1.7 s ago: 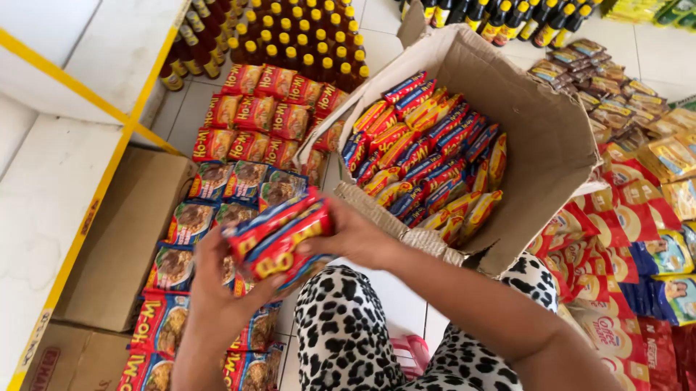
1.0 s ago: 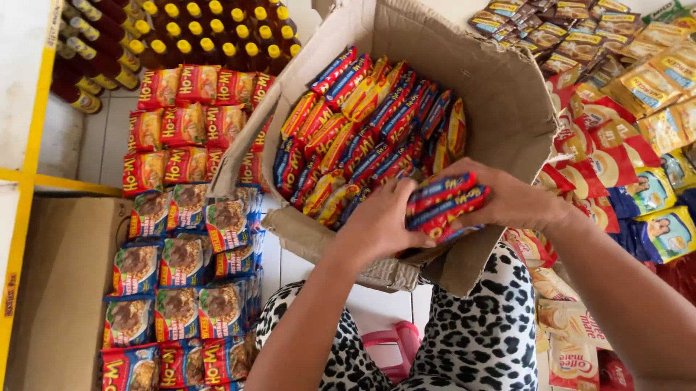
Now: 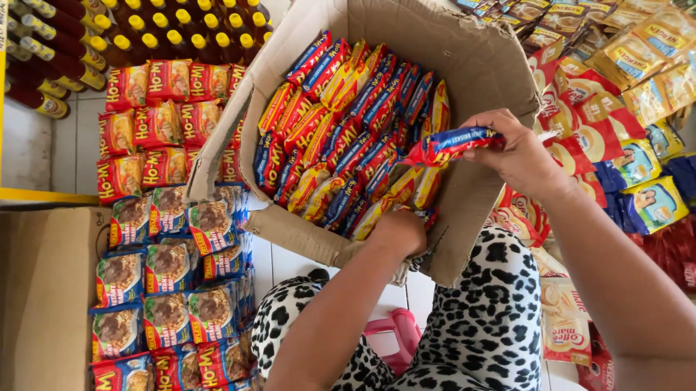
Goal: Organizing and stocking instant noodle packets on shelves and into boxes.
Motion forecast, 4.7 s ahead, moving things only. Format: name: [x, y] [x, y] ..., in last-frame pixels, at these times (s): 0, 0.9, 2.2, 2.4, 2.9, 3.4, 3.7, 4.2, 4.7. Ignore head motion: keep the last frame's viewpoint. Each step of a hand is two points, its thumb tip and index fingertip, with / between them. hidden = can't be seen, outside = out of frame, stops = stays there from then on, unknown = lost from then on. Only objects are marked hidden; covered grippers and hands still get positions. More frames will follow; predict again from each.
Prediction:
red and blue Ho-Mi noodle packet: [455, 144] [461, 151] [463, 183] [451, 209] [417, 229] [410, 214] [403, 227] [386, 258] [358, 310]
red and blue Ho-Mi noodle packets: [424, 219] [419, 225] [401, 235] [398, 237] [392, 240] hidden hidden hidden hidden
left hand: [415, 237]/[410, 235] [437, 198]/[408, 166] [425, 219]/[416, 182] [410, 210]/[412, 192] [400, 221]/[399, 199] [396, 215]/[396, 215] [408, 200]/[409, 199] [363, 174]/[359, 161] [202, 372]/[207, 372]
right hand: [467, 159]/[464, 133] [479, 162]/[483, 138] [491, 181]/[478, 157] [477, 201]/[455, 186] [439, 219]/[415, 211] [423, 211]/[406, 204] [421, 216]/[404, 199] [358, 194]/[336, 176] outside

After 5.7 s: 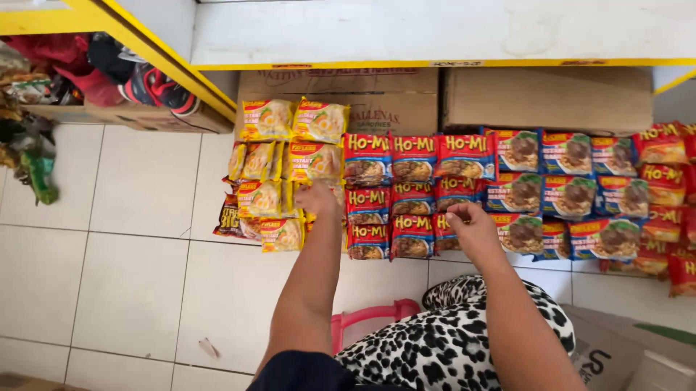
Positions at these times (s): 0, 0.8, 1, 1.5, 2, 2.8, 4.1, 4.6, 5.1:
yellow Payless instant mami packet: [314, 162] [364, 226] [404, 233] [421, 240] [423, 245] [414, 234] [656, 303] outside outside
yellow Payless instant mami packet: hidden hidden [335, 238] [335, 238] [342, 237] [354, 246] outside outside outside
left hand: [313, 178]/[307, 179] [336, 220]/[347, 209] [372, 227]/[386, 216] [351, 237]/[357, 244] [331, 241]/[336, 244] [338, 248]/[348, 229] outside outside outside
right hand: [449, 214]/[451, 212] [413, 232]/[415, 221] [414, 239]/[420, 217] [420, 248]/[420, 221] [422, 251]/[424, 221] [423, 239]/[421, 227] outside outside outside

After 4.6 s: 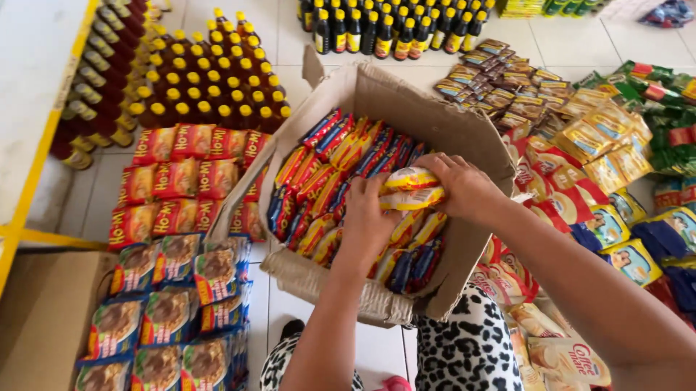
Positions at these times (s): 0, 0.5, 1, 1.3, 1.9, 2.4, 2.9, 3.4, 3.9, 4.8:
yellow Payless instant mami packet: [412, 199] [419, 184] [398, 196] [398, 190] [389, 186] hidden hidden hidden hidden hidden
yellow Payless instant mami packet: [411, 179] [409, 169] [389, 185] [386, 180] [376, 182] hidden hidden hidden hidden hidden
blue Payless instant mami packet: [204, 367] [204, 367] [204, 367] [204, 367] [204, 367] [204, 367] [204, 367] [216, 362] [217, 359] [198, 344]
left hand: [402, 214]/[384, 174] [397, 222]/[394, 201] [405, 223]/[398, 203] [399, 227]/[405, 195] [378, 190]/[372, 184] [279, 252]/[276, 255] [231, 367]/[237, 368] [220, 373]/outside [217, 370]/[220, 377] [220, 389]/outside
right hand: [428, 206]/[417, 161] [433, 168]/[413, 156] [407, 187]/[396, 172] [412, 194]/[390, 168] [399, 189]/[379, 172] [294, 254]/[279, 240] [202, 390]/[199, 369] [216, 369]/[215, 342] [210, 357]/[216, 326] [198, 344]/[196, 324]

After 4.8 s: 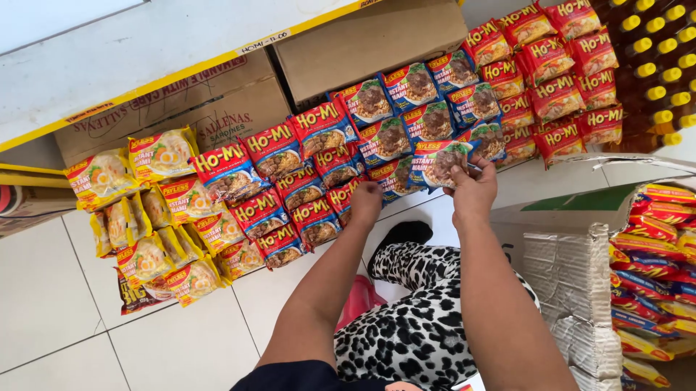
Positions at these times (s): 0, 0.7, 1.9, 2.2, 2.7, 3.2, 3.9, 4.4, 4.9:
blue Payless instant mami packet: [440, 163] [456, 162] [432, 149] [444, 159] [551, 189] outside outside outside hidden
blue Payless instant mami packet: [393, 179] [400, 171] [432, 128] [436, 132] [536, 157] outside outside outside hidden
left hand: [378, 187]/[373, 183] [396, 196]/[390, 181] [433, 167]/[403, 120] [452, 180]/[424, 148] [551, 223]/[558, 149] outside outside outside outside
right hand: [454, 167]/[469, 158] [477, 166]/[487, 162] [460, 163]/[472, 151] [466, 162]/[466, 148] [574, 188]/[575, 188] outside outside outside outside

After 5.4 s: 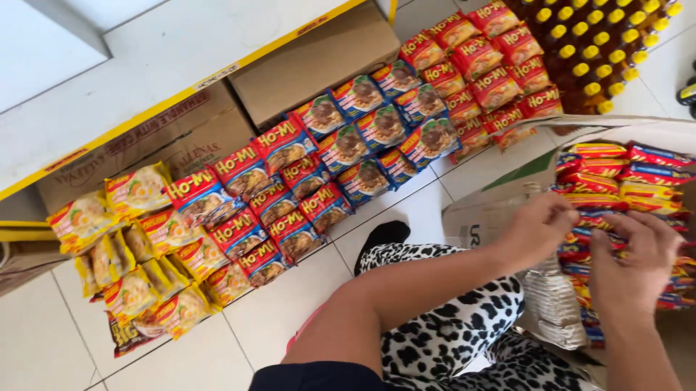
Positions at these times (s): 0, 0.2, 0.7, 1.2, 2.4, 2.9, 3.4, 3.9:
yellow Payless instant mami packet: [202, 256] [202, 256] [202, 256] [202, 256] [200, 253] [230, 244] [295, 218] [295, 216]
yellow Payless instant mami packet: [171, 229] [171, 229] [171, 229] [171, 229] [171, 229] [171, 229] [171, 229] [190, 197]
left hand: [574, 215]/[570, 214] [479, 189]/[473, 192] [340, 190]/[343, 197] [288, 200]/[285, 195] [196, 247]/[194, 255] [216, 244]/[214, 233] [284, 212]/[287, 205] [191, 210]/[198, 212]
right hand: [598, 235]/[610, 227] [498, 207]/[507, 190] [362, 182]/[367, 174] [314, 196]/[319, 184] [320, 206]/[323, 196] [310, 212]/[306, 207] [308, 223]/[307, 198] [313, 219]/[309, 193]

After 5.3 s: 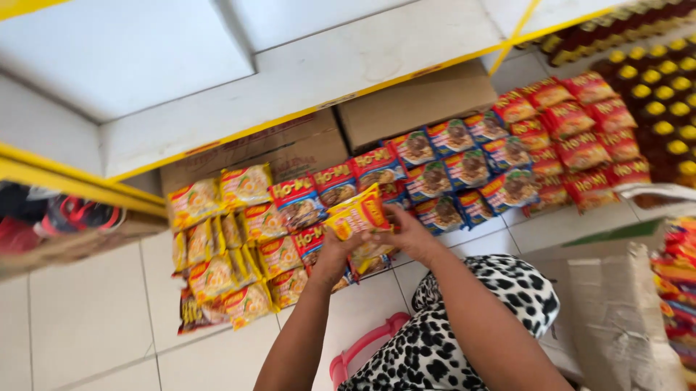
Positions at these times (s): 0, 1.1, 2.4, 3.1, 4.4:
yellow Payless instant mami packet: [370, 241] outside outside outside outside
yellow Payless instant mami packet: [357, 214] outside outside outside outside
left hand: [355, 232]/[351, 216] outside outside outside outside
right hand: [375, 236]/[381, 205] outside outside outside outside

